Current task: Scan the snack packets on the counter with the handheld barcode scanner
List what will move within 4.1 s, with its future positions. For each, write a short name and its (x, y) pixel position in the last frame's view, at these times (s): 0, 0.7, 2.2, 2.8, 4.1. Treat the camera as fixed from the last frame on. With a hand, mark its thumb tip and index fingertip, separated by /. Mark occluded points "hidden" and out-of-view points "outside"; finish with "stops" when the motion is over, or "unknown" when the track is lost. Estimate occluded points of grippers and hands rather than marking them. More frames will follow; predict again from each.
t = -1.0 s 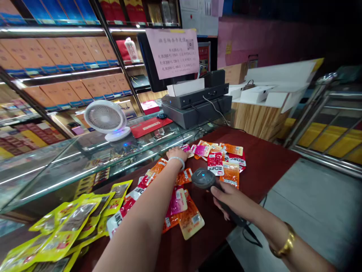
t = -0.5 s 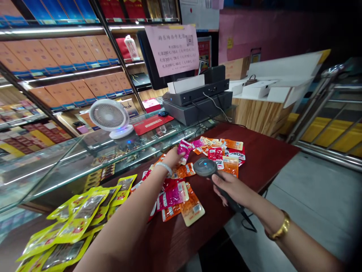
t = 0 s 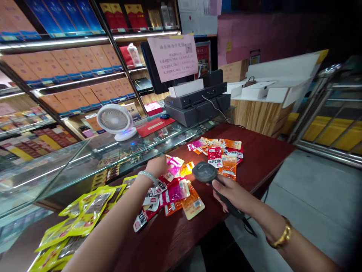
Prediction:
handheld barcode scanner: (213, 180) (219, 175) (227, 178) (220, 179) (236, 182)
magenta snack packet: (195, 145) (198, 144) (180, 161) stops
small orange snack packet: (202, 150) (202, 150) (204, 148) (192, 171) hidden
red and white snack packet: (215, 156) (215, 156) (215, 156) (215, 156) (200, 173)
left hand: (171, 164)/(168, 162) (197, 150)/(191, 146) (203, 154)/(201, 151) (184, 170)/(187, 173) (195, 180)/(189, 172)
right hand: (212, 180)/(210, 187) (219, 175)/(217, 182) (225, 180)/(223, 186) (219, 179)/(217, 188) (235, 182)/(229, 190)

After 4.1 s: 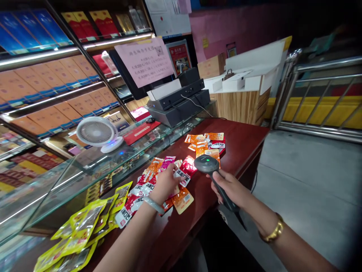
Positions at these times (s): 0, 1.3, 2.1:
handheld barcode scanner: (214, 172) (223, 175) (212, 179)
red and white snack packet: (186, 170) (154, 181) hidden
orange snack packet: (213, 156) (199, 170) (173, 162)
left hand: (182, 177)/(177, 171) (200, 178)/(191, 172) (188, 167)/(181, 157)
right hand: (212, 172)/(210, 180) (223, 177)/(221, 186) (211, 181)/(212, 188)

